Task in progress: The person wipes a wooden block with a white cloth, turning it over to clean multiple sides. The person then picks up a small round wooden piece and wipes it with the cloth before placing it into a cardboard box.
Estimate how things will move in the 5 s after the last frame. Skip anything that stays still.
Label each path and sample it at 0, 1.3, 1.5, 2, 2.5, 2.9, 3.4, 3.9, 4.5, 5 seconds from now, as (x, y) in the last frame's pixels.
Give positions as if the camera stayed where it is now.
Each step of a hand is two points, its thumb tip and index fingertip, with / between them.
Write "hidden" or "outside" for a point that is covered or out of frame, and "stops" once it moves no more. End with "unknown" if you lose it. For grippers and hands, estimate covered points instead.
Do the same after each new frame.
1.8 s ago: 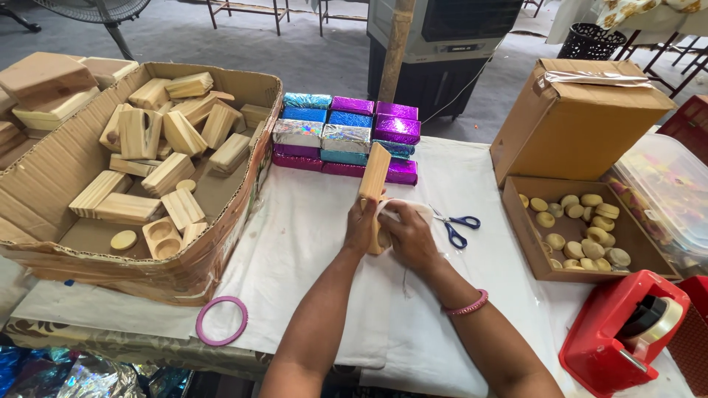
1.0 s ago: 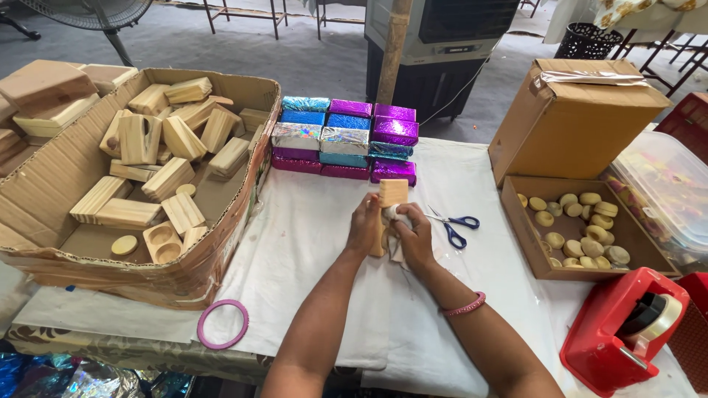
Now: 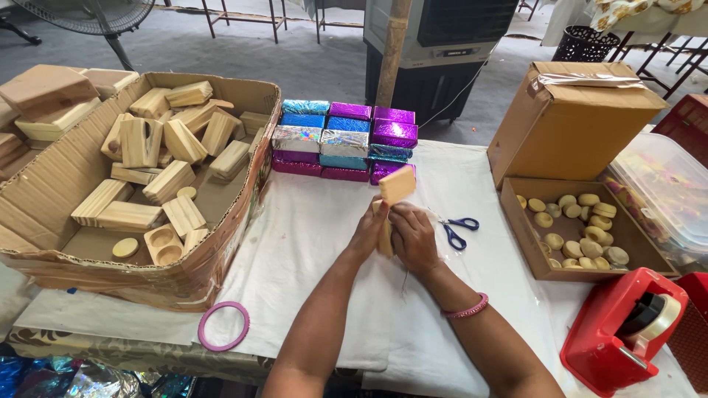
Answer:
left hand: (385, 202)/(392, 196) (394, 209)/(392, 189) (385, 202)/(390, 189) (395, 209)/(392, 188) (389, 204)/(390, 189) (388, 205)/(388, 192) (379, 199)/(381, 192) stops
right hand: (395, 227)/(390, 212) (398, 220)/(397, 209) (399, 222)/(393, 209) (399, 217)/(393, 208) (399, 222)/(394, 212) (405, 219)/(400, 209) (385, 233)/(382, 225) (387, 241)/(379, 233) stops

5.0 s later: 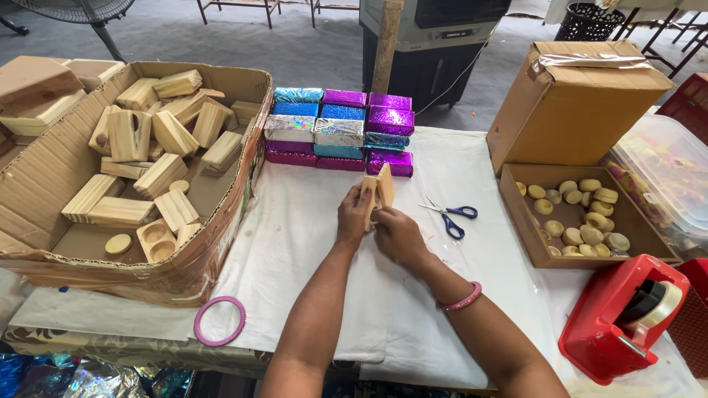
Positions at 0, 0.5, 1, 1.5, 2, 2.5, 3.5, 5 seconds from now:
wooden block with swivel lid: (375, 193) (377, 195) (375, 195) (376, 195) (376, 194) (375, 193) (374, 211) (367, 186)
white cloth: (392, 244) (390, 241) (389, 237) (388, 239) (388, 240) (387, 225) (383, 188) (371, 215)
left hand: (367, 189)/(372, 185) (369, 189)/(374, 183) (369, 189)/(373, 185) (368, 189)/(374, 186) (368, 189)/(376, 188) (365, 187)/(373, 189) (355, 187)/(381, 184) (342, 181)/(375, 181)
right hand: (380, 225)/(372, 218) (383, 229)/(372, 224) (379, 225)/(374, 215) (381, 228)/(374, 224) (379, 222)/(374, 213) (380, 230)/(374, 222) (377, 210)/(378, 188) (369, 234)/(361, 230)

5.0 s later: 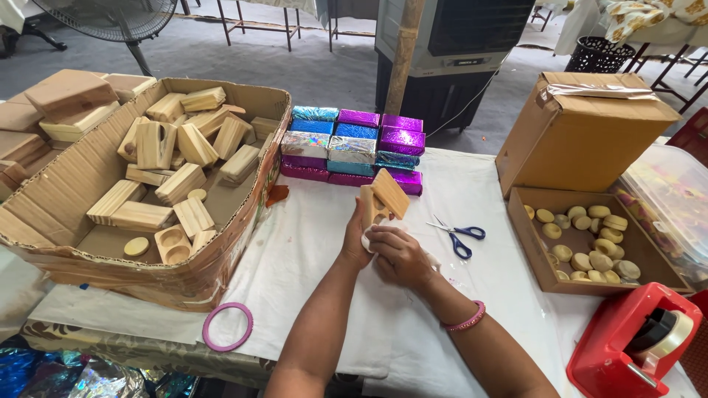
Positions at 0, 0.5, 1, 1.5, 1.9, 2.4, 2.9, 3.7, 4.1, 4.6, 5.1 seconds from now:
wooden block with swivel lid: (378, 205) (382, 210) (386, 213) (398, 218) (401, 229) (398, 227) (385, 212) (368, 201) (385, 211) (377, 209) (398, 220)
white cloth: (382, 232) (398, 211) (401, 211) (407, 243) (424, 212) (416, 211) (398, 213) (387, 222) (387, 233) (396, 234) (404, 235)
left hand: (354, 199)/(386, 200) (369, 201)/(389, 198) (377, 204)/(394, 200) (387, 208)/(405, 207) (406, 222)/(413, 209) (402, 219)/(410, 209) (370, 203)/(387, 197) (347, 203)/(366, 196) (372, 206)/(384, 200) (367, 205)/(374, 195) (390, 213)/(396, 204)
right hand: (379, 251)/(371, 246) (391, 227)/(403, 196) (391, 229)/(408, 194) (410, 222)/(433, 190) (420, 221)/(425, 200) (407, 226)/(423, 193) (389, 228)/(410, 192) (372, 248)/(363, 226) (392, 234)/(387, 223) (386, 245)/(376, 229) (405, 222)/(410, 213)

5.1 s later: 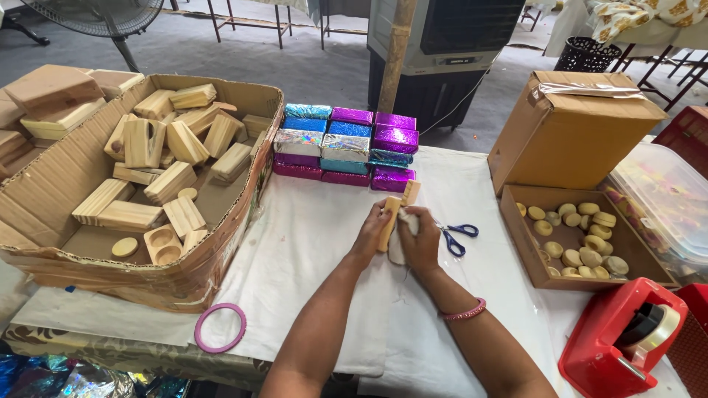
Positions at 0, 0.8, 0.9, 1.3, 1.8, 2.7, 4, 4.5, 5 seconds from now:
wooden block with swivel lid: (395, 217) (392, 212) (391, 222) (390, 212) (378, 205) (393, 213) (393, 217) (399, 196) (386, 199)
white cloth: (402, 232) (405, 226) (399, 225) (412, 222) (395, 221) (399, 222) (380, 233) (394, 213) (411, 210)
left hand: (387, 210)/(393, 200) (387, 206)/(390, 196) (387, 207)/(391, 199) (378, 204)/(390, 200) (357, 200)/(367, 192) (387, 209)/(394, 203) unknown
right hand: (402, 219)/(408, 210) (418, 214)/(420, 202) (403, 216)/(409, 190) (416, 210)/(422, 193) (402, 229)/(394, 224) (399, 221)/(403, 210) (371, 243)/(379, 232) (385, 230)/(388, 220) (380, 237)/(384, 217)

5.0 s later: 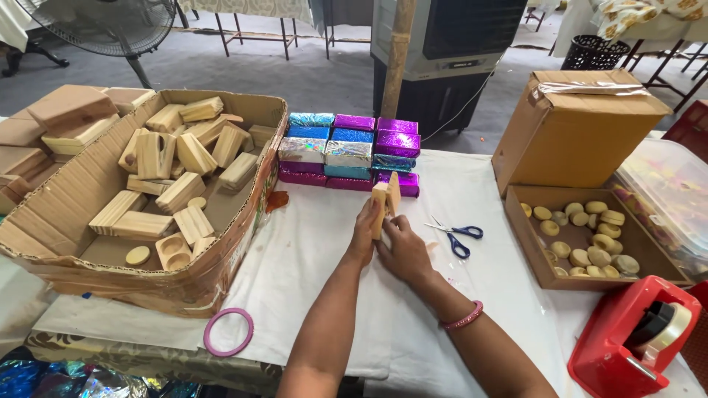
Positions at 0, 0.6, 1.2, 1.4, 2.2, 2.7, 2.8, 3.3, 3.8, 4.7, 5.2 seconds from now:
wooden block with swivel lid: (384, 203) (383, 204) (376, 208) (394, 217) (390, 212) (368, 203) (374, 205) (410, 217) (389, 211) (386, 209) (391, 216)
white cloth: (407, 213) (426, 209) (393, 206) (407, 206) (412, 236) (424, 247) (379, 233) (426, 205) (419, 209) (407, 215) (404, 218)
left hand: (372, 198)/(385, 191) (374, 200)/(392, 197) (359, 199)/(378, 191) (385, 207)/(402, 208) (374, 202)/(394, 202) (347, 197)/(369, 193) (355, 198)/(370, 192) (398, 213)/(405, 209) (366, 197)/(375, 196) (388, 208)/(403, 201) (398, 221)/(399, 209)
right hand: (378, 241)/(382, 220) (386, 229)/(409, 193) (381, 239)/(394, 200) (400, 226)/(415, 191) (424, 209)/(431, 193) (380, 244)/(370, 228) (385, 243)/(376, 234) (425, 214)/(423, 195) (384, 234)/(401, 193) (400, 223)/(416, 189) (399, 229)/(408, 194)

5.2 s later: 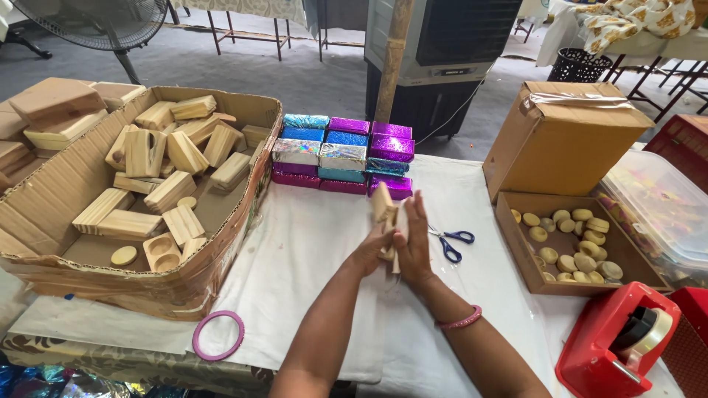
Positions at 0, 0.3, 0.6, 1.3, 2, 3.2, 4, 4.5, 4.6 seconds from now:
wooden block with swivel lid: (385, 219) (383, 226) (382, 229) (363, 207) (396, 226) (363, 205) (340, 209) (352, 209) (370, 210)
white cloth: (400, 221) (393, 224) (413, 252) (390, 250) (418, 232) (388, 225) (366, 245) (397, 215) (384, 218)
left hand: (393, 224)/(392, 213) (380, 212)/(397, 204) (362, 204)/(412, 209) (378, 204)/(372, 190) (398, 220)/(404, 238) (367, 205)/(373, 193) (334, 202)/(343, 192) (345, 203)/(352, 194) (367, 204)/(381, 202)
right hand: (396, 232)/(405, 197) (394, 238)/(403, 200) (376, 249)/(374, 213) (392, 222)/(395, 206) (415, 214)/(418, 224) (393, 236)/(389, 217) (375, 254)/(366, 240) (399, 227)/(399, 207) (389, 229)/(394, 204)

